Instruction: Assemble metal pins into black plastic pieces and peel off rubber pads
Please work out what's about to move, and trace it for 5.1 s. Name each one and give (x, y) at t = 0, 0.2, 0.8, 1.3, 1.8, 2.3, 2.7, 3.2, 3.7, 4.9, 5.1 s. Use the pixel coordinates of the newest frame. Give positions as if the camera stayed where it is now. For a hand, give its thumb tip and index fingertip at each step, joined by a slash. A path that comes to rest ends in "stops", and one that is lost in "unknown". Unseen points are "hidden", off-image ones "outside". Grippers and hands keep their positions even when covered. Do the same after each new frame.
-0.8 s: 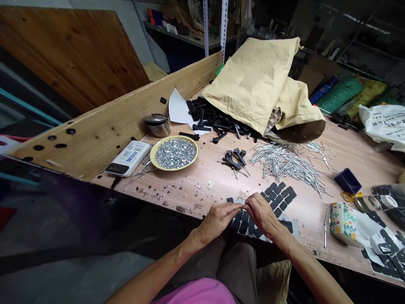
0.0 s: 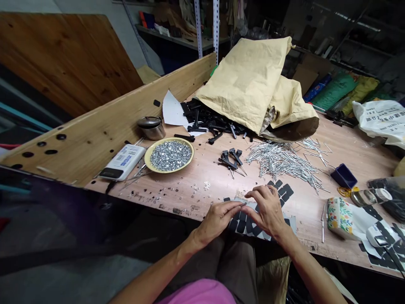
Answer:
black plastic piece with metal pin: (243, 205) (243, 206) (262, 224) (318, 215) (311, 209) (305, 216) (305, 222) hidden hidden hidden hidden
black plastic piece with metal pin: (236, 157) (236, 157) (236, 157) (236, 157) (236, 157) (236, 157) (236, 157) (236, 157) (243, 153) (186, 229) (190, 227)
left hand: (241, 207)/(247, 206) (245, 210)/(250, 211) (264, 202)/(264, 202) (238, 205)/(231, 192) (234, 206)/(229, 196) (235, 207)/(230, 196) (234, 207)/(229, 195) (233, 204)/(232, 193) (231, 192)/(237, 196) (200, 192)/(202, 193) (206, 189)/(209, 188)
right hand: (241, 204)/(245, 200) (245, 202)/(248, 206) (260, 208)/(255, 213) (297, 197)/(292, 203) (290, 194)/(284, 200) (286, 197)/(285, 204) (281, 205)/(280, 211) (290, 223)/(285, 220) (249, 166)/(247, 167) (213, 180)/(210, 183) (214, 179)/(213, 176)

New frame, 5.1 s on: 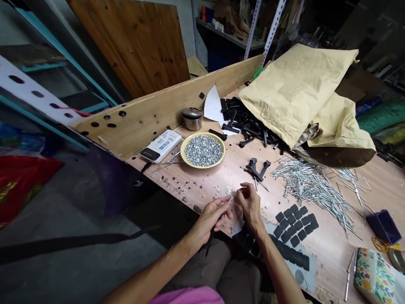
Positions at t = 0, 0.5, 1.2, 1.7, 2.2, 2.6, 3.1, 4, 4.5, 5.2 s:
black plastic piece with metal pin: (209, 239) (216, 244) (241, 227) (264, 238) (276, 246) (279, 245) (288, 264) (337, 271) (346, 286) hidden
left hand: (233, 202)/(232, 198) (246, 210)/(247, 206) (254, 221)/(254, 212) (268, 240)/(268, 235) (274, 252)/(278, 248) (276, 246)/(279, 245) (296, 238)/(290, 230) (244, 223)/(240, 208) (243, 223)/(241, 209) (245, 221)/(250, 215)
right hand: (239, 190)/(239, 186) (247, 201)/(253, 199) (258, 216)/(251, 210) (274, 236)/(267, 233) (281, 241)/(275, 247) (286, 241)/(279, 241) (288, 245)/(279, 242) (311, 238)/(305, 245) (312, 253)/(306, 254) (266, 188)/(264, 187)

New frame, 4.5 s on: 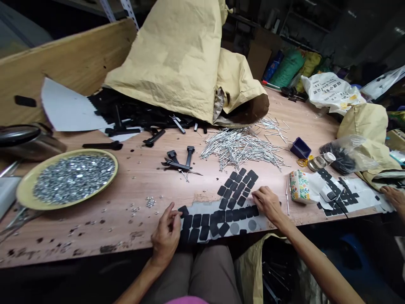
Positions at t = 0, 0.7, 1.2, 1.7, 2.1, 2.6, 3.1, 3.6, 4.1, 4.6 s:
black plastic piece with metal pin: (177, 166) (179, 162) (163, 234) (131, 259) (129, 259) (147, 260) (141, 265) (138, 267) (140, 267) (143, 264)
left hand: (177, 215)/(173, 203) (173, 213)/(181, 204) (169, 207)/(183, 213) (147, 220)/(148, 228) (148, 211)/(160, 208) (170, 211)/(181, 202) (156, 214)/(163, 205) (154, 213)/(164, 204) (160, 211)/(170, 203) (167, 211)/(181, 203)
right hand: (254, 196)/(252, 200) (196, 168)/(195, 168) (189, 208)/(179, 208) (166, 190)/(163, 191) (170, 192)/(165, 192) (183, 196)/(183, 196) (178, 189)/(176, 192) (184, 192)/(184, 192) (184, 193)/(179, 195) (174, 198)/(183, 193)

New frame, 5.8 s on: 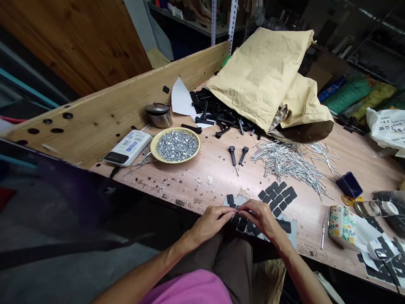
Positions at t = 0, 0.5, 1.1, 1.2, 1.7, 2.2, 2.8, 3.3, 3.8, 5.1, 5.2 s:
black plastic piece with metal pin: (234, 211) (238, 210) (243, 210) (243, 210) (245, 208) (251, 213) (261, 218) (311, 211) (308, 210) hidden hidden
left hand: (234, 212)/(239, 214) (235, 211)/(240, 209) (246, 211)/(246, 212) (246, 210)/(247, 213) (242, 210)/(247, 205) (250, 214)/(253, 214) (268, 205)/(265, 201) (233, 207)/(231, 194) (230, 206)/(230, 194) (228, 202)/(232, 191) (227, 201)/(232, 191)
right hand: (239, 212)/(235, 211) (242, 207)/(239, 209) (249, 209)/(243, 209) (249, 208)/(244, 208) (251, 207)/(246, 208) (259, 207)/(256, 218) (264, 208)/(257, 210) (287, 195)/(283, 198) (284, 197)/(278, 199) (251, 186)/(248, 188) (241, 176)/(239, 178)

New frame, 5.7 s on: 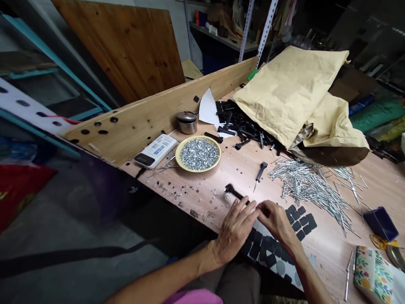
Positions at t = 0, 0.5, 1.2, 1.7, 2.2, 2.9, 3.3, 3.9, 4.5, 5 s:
black plastic piece with metal pin: (236, 193) (207, 230) (204, 255) (227, 230) (233, 232) (218, 267) (250, 245) (258, 242) (259, 245) (260, 246)
left hand: (251, 219)/(261, 211) (220, 221)/(221, 215) (233, 219)/(234, 213) (244, 226)/(245, 220) (250, 232)/(250, 223) (258, 244)/(255, 236) (261, 250)/(258, 251) (260, 248)/(263, 245) (265, 252)/(265, 253) (266, 253)/(265, 253)
right hand: (258, 208)/(258, 212) (234, 208)/(230, 206) (240, 210)/(240, 208) (249, 218)/(253, 216) (254, 226)/(256, 223) (262, 237)/(254, 233) (266, 248)/(258, 247) (270, 245)/(263, 244) (273, 251)/(264, 246) (273, 254)/(263, 247)

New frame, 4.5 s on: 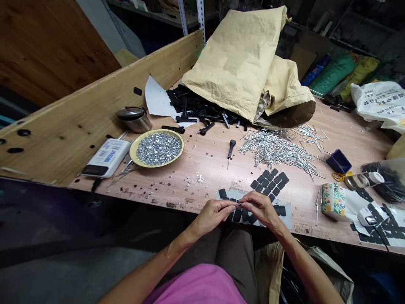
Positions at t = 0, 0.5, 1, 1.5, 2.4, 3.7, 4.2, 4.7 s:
black plastic piece with metal pin: (235, 205) (237, 206) (239, 207) (240, 210) (245, 204) (291, 203) stops
left hand: (237, 207)/(240, 210) (239, 208)/(241, 210) (237, 211)/(244, 209) (243, 209)/(245, 215) (245, 207)/(250, 205) (217, 199)/(215, 187) (219, 198)/(216, 187) (219, 197)/(219, 185)
right hand: (241, 203)/(236, 203) (244, 206)/(236, 205) (245, 207)/(240, 208) (247, 209)/(241, 209) (249, 202)/(245, 204) (271, 190)/(270, 195) (272, 185)/(272, 191) (269, 190)/(269, 195)

